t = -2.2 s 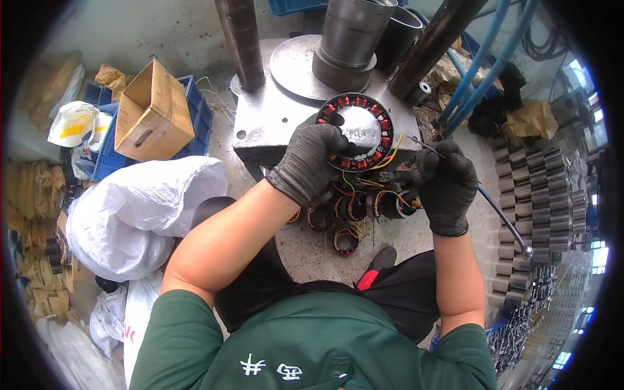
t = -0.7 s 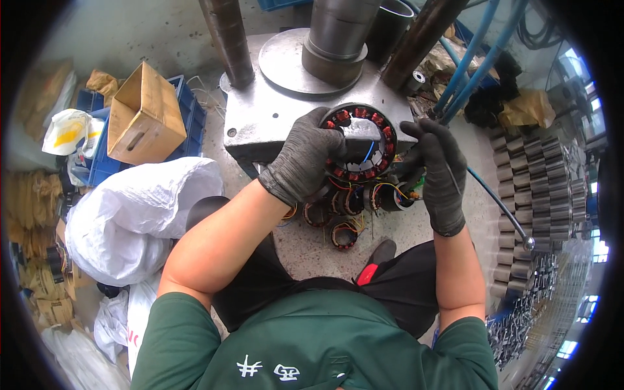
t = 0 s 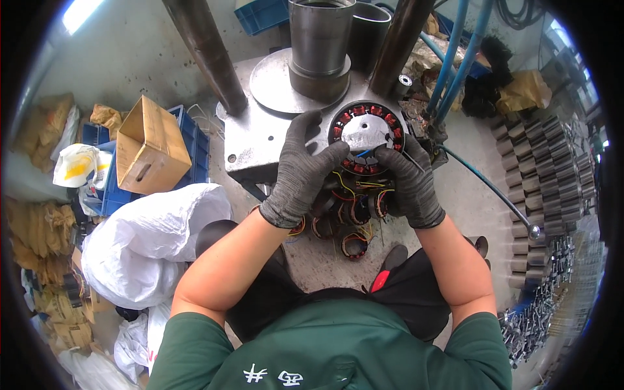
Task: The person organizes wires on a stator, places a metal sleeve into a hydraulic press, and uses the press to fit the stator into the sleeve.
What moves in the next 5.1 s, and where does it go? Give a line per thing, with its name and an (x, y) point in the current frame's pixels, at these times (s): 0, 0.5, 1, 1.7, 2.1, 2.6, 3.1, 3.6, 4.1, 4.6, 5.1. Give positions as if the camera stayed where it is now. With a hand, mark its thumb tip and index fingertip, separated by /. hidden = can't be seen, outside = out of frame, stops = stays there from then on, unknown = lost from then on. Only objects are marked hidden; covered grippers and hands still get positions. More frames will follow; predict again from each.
ring stator with copper coils and colored wires: (367, 137) (365, 131) (341, 132) (312, 119) (319, 114) (362, 138) (379, 149) (365, 161) (365, 150) (370, 152) (362, 155)
thin metal pick rod: (414, 162) (409, 167) (398, 168) hidden hidden hidden hidden hidden hidden hidden hidden
left hand: (346, 147)/(317, 114) (358, 153)/(342, 131) (328, 148)/(325, 128) (297, 138)/(299, 115) (315, 140)/(303, 107) (353, 152)/(348, 131) (345, 142)/(345, 123) (350, 162)/(362, 142) (349, 156)/(358, 135) (360, 155)/(370, 130) (350, 148)/(345, 124)
right hand: (383, 150)/(378, 137) (378, 152)/(371, 140) (371, 159)/(363, 145) (394, 123)/(394, 110) (372, 134)/(389, 101) (355, 173)/(376, 108) (427, 133)/(369, 122) (406, 136)/(356, 137) (373, 155)/(365, 132) (385, 156)/(377, 129) (377, 161)/(369, 133)

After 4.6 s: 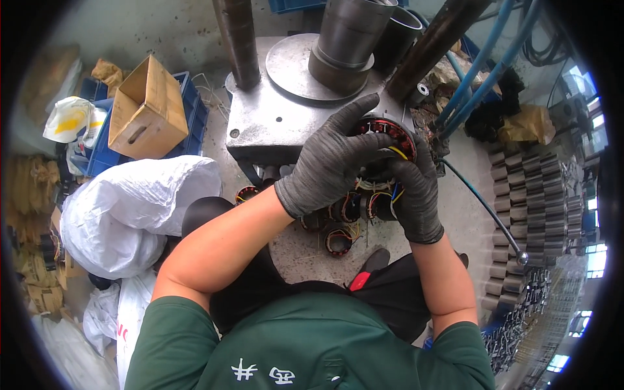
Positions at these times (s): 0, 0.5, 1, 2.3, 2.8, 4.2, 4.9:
ring stator with copper coils and colored wires: (384, 152) (373, 154) (371, 154) outside outside outside outside
left hand: (374, 153)/(390, 130) (362, 144)/(360, 119) (367, 151)/(360, 111) outside (350, 1)/outside (364, 6)/outside (241, 82)/(237, 64)
right hand: (400, 159)/(393, 130) (391, 162)/(384, 133) (387, 163)/(392, 128) (434, 142)/(406, 126) (407, 152)/(388, 129) (342, 219)/(335, 189) (374, 222)/(371, 212)

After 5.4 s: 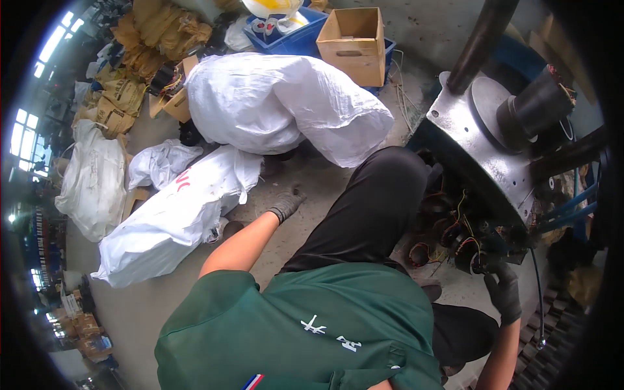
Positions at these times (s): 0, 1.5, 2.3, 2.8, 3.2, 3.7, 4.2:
shiny steel sleeve: hidden (435, 49) (568, 68) (570, 68) (569, 68) (571, 73) (573, 74)
blue press lever with chrome ball knob: (540, 294) (560, 269) (558, 271) (558, 275) (559, 277) (558, 282) (538, 293)
left hand: (307, 195)/(300, 183) (372, 32)/(372, 39) unknown

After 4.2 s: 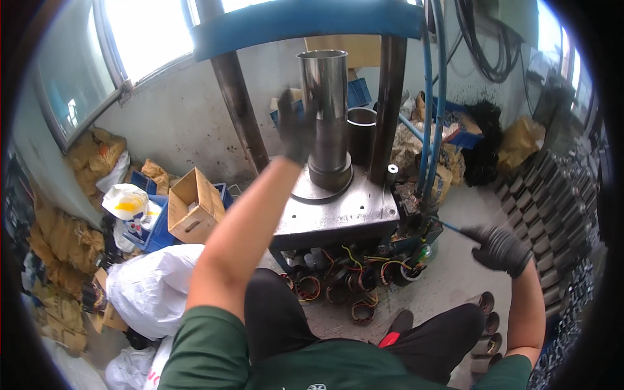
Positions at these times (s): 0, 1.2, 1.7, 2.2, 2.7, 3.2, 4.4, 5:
blue press lever with chrome ball knob: (464, 233) (451, 250) (451, 248) (452, 240) (450, 247) (469, 201) (451, 245) (448, 240)
left hand: (318, 101)/(294, 91) (337, 191)/(322, 167) stops
right hand: (477, 251)/(467, 231) (465, 290)/(469, 291) (468, 287)/(473, 290) (474, 279)/(472, 271) (470, 291)/(468, 288) (506, 149)/(505, 140) (473, 288)/(469, 285) (473, 281)/(469, 276)

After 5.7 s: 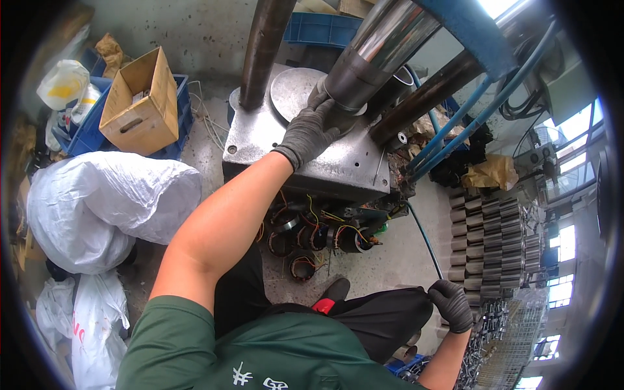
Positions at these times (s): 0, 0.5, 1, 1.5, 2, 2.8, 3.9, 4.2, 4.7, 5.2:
blue press lever with chrome ball knob: (427, 243) (429, 243) (430, 238) (430, 239) (430, 241) (430, 236) (436, 233) (460, 212) (457, 194) (461, 194)
right hand: (431, 293)/(430, 291) (431, 292)/(431, 291) (442, 287)/(437, 278) (441, 288)/(435, 281) (439, 290)/(433, 283) (448, 282)/(441, 273) (471, 260)/(469, 251) (515, 195)/(517, 188) (510, 156)/(510, 152) (507, 155)/(509, 150)

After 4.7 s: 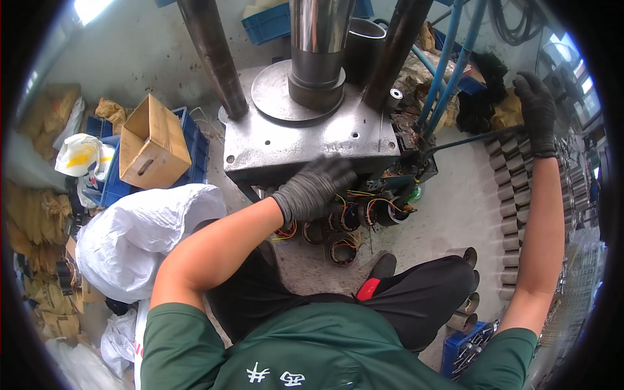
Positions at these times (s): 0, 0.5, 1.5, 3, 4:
shiny steel sleeve: (321, 23) (321, 23) (321, 23) (322, 22) (366, 181)
stepped steel cylinder press fixture: (317, 80) (317, 80) (317, 80) (317, 80) (319, 97)
blue press lever with chrome ball knob: (478, 138) (482, 137) (484, 147) (466, 190) (466, 190)
left hand: (338, 203)/(349, 169) (329, 153)/(323, 126) (374, 173)/(379, 139) (355, 133)/(348, 129) (350, 104)/(343, 97)
right hand: (517, 78)/(517, 73) (513, 77)/(515, 72) (520, 96)/(519, 92) (320, 11)/outside (371, 197)/(357, 190)

